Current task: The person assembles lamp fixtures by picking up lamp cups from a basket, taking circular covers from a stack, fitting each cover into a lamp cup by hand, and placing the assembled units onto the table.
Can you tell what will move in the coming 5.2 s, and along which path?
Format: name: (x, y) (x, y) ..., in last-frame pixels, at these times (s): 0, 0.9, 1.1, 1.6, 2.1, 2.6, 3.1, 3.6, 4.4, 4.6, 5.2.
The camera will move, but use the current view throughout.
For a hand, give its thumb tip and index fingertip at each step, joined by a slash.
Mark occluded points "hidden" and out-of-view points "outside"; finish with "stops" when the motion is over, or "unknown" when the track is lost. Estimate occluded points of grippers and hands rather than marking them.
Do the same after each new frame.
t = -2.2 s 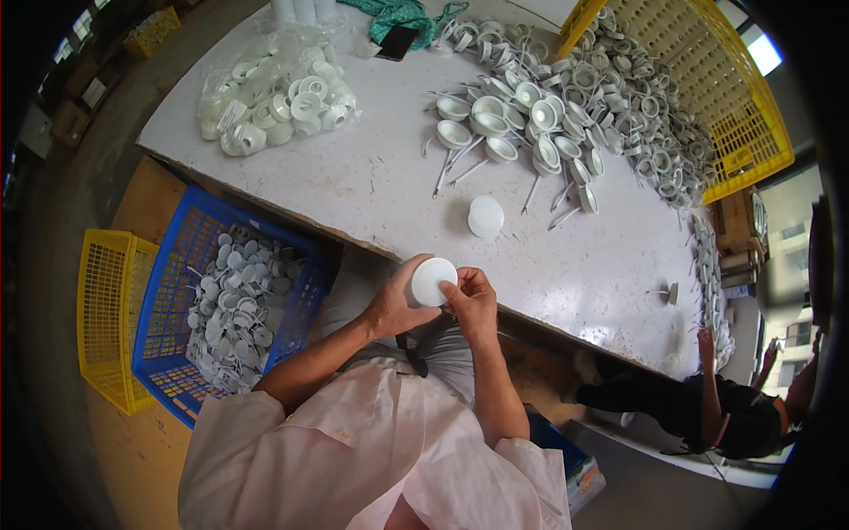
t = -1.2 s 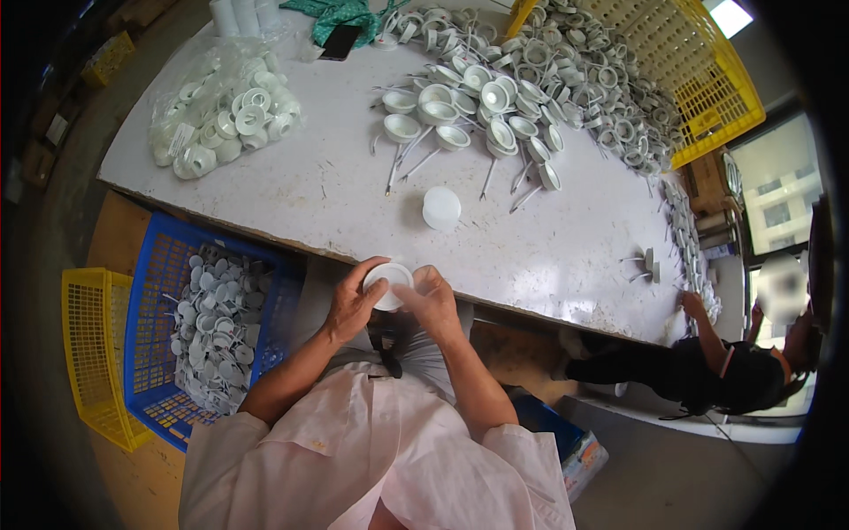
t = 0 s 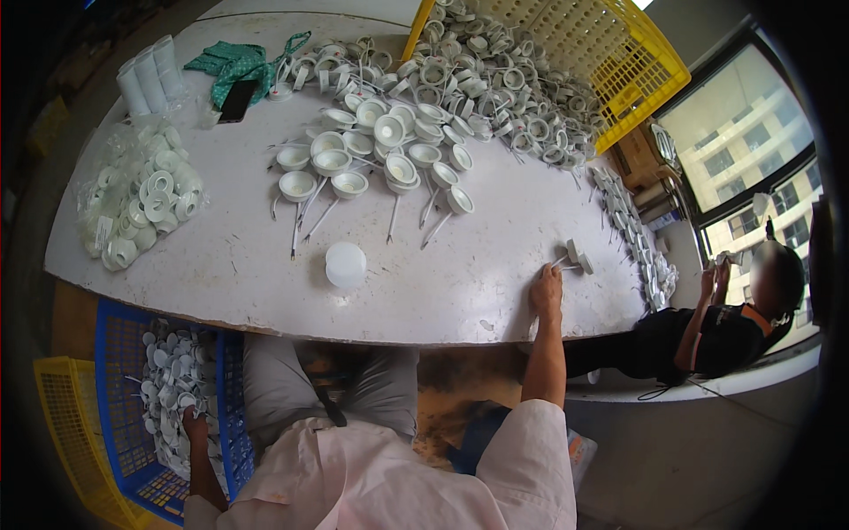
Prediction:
white lamp cup with wire: (584, 264) (434, 298) (406, 319) (270, 375) (255, 382) (257, 370) (251, 379) (250, 381) (223, 367) (184, 371) (156, 404)
white circular cover: hidden hidden hidden (345, 260) (347, 261) (355, 308) (304, 343) (300, 347) (249, 349) (193, 365) (156, 402)
white lamp cup with wire: (572, 250) (572, 250) (572, 250) (572, 250) (572, 250) (572, 250) (572, 250) (572, 250) (572, 250) (572, 250) (499, 264)
left hand: (199, 416)/(189, 405) (297, 379)/(298, 365) (361, 380)/(358, 354) (339, 369)/(312, 331) (329, 371)/(299, 333) (326, 364)/(303, 324) (323, 358)/(308, 320) (310, 347)/(302, 322) (237, 339)/(244, 329) (180, 360)/(182, 351) (169, 404)/(164, 401)
right hand: (542, 281)/(550, 265) (447, 337)/(453, 330) (421, 356)/(421, 353) (376, 360)/(380, 356) (370, 267)/(378, 284) (375, 313)/(366, 310) (342, 360)/(323, 345) (332, 365)/(313, 349) (397, 314)/(394, 293) (500, 269)/(513, 261) (499, 291)/(500, 293)

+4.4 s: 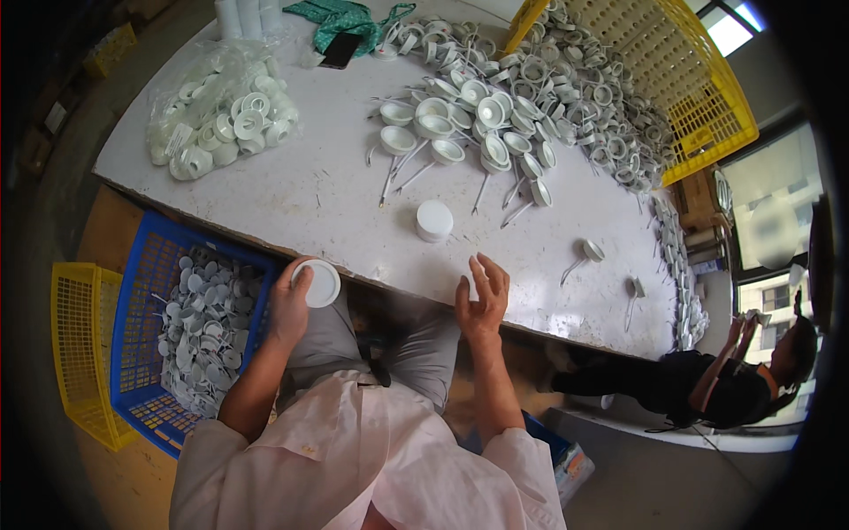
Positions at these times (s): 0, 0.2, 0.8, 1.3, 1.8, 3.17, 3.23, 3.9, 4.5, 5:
white lamp cup with wire: (316, 284) (239, 289) (179, 322) hidden hidden hidden hidden hidden hidden hidden
white circular cover: (316, 282) (241, 289) (179, 321) hidden hidden hidden hidden hidden hidden hidden
white lamp cup with wire: (592, 250) (592, 250) (568, 260) (422, 279) (374, 280) (370, 279) (373, 279) (377, 281) (383, 288) (386, 290)
white circular cover: (434, 217) (434, 217) (434, 217) (434, 217) (434, 217) (449, 243) (444, 249) (407, 278) (385, 286) (387, 288)
left hand: (305, 270)/(312, 262) (228, 280)/(232, 273) (193, 326)/(188, 321) (408, 318)/(406, 280) (394, 300)/(366, 254) (388, 301)/(366, 255) (391, 302)/(371, 256) (390, 302)/(375, 253) (389, 295)/(382, 262) (390, 294)/(385, 264)
right hand: (472, 282)/(477, 261) (564, 269)/(577, 264) (559, 288)/(558, 291) (435, 325)/(434, 318) (397, 326)/(392, 318) (462, 250)/(460, 248) (456, 256)/(455, 251) (418, 277)/(420, 278) (395, 287)/(408, 286) (397, 289)/(412, 292)

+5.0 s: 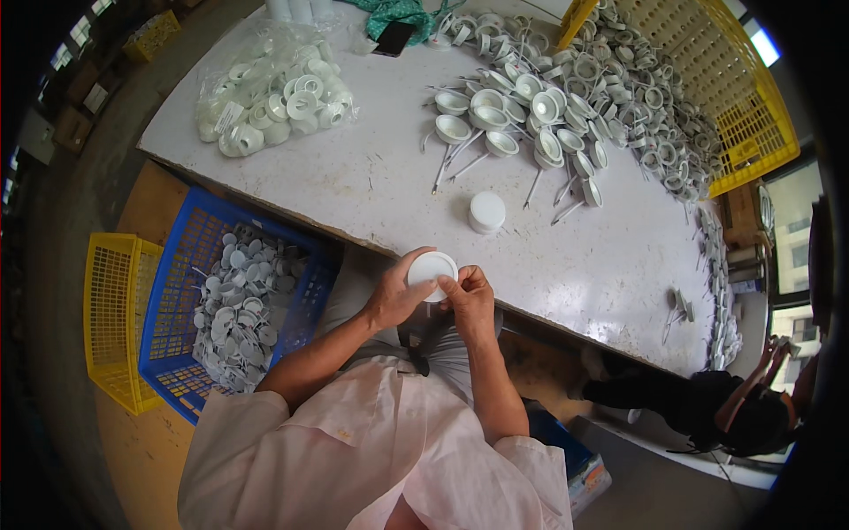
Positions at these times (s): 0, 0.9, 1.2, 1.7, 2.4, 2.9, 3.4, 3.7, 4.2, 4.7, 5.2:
white lamp cup with wire: (431, 277) (434, 279) (433, 280) (430, 281) (368, 276) (221, 299) hidden hidden hidden hidden hidden
white circular cover: (431, 276) (434, 277) (433, 279) (429, 280) (371, 274) (221, 298) hidden hidden hidden hidden hidden
white lamp cup with wire: (678, 301) (678, 301) (678, 301) (678, 301) (678, 301) (673, 292) (654, 290) (556, 268) (438, 280) (408, 272) (410, 276)
white circular cover: (488, 208) (488, 208) (488, 208) (488, 208) (488, 208) (488, 208) (488, 208) (488, 208) (488, 208) (488, 209) (504, 216)
left hand: (434, 282)/(431, 251) (435, 284)/(436, 256) (433, 284)/(434, 257) (430, 287)/(434, 260) (375, 273)/(368, 252) (218, 297)/(217, 293) (246, 299)/(245, 296) (418, 314)/(422, 288) (449, 311)/(436, 260) (430, 298)/(409, 249) (430, 300)/(414, 256)
right hand: (442, 277)/(455, 282) (444, 281)/(458, 285) (442, 283)/(458, 288) (440, 281)/(452, 289) (519, 275)/(516, 275) (656, 327)/(664, 326) (632, 325)/(635, 324) (539, 332)/(540, 331) (440, 338)/(442, 337) (502, 220)/(515, 228) (518, 216)/(516, 229)

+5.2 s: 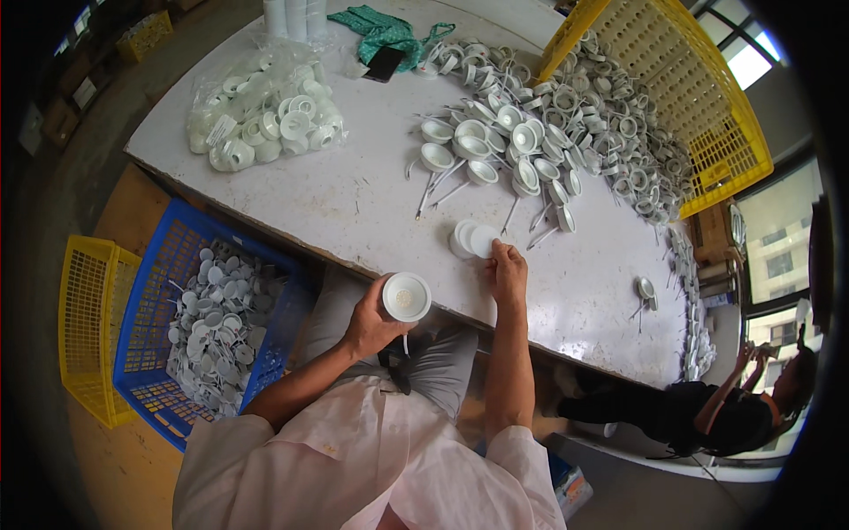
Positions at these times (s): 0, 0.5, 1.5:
white lamp cup with wire: (406, 297) (426, 291) (428, 298)
white circular cover: (484, 241) (483, 264) (425, 295)
left hand: (413, 321)/(398, 279) (421, 315)/(410, 272) (421, 319)/(416, 272)
right hand: (496, 241)/(494, 254) (486, 271)/(485, 271) (431, 299)/(441, 298)

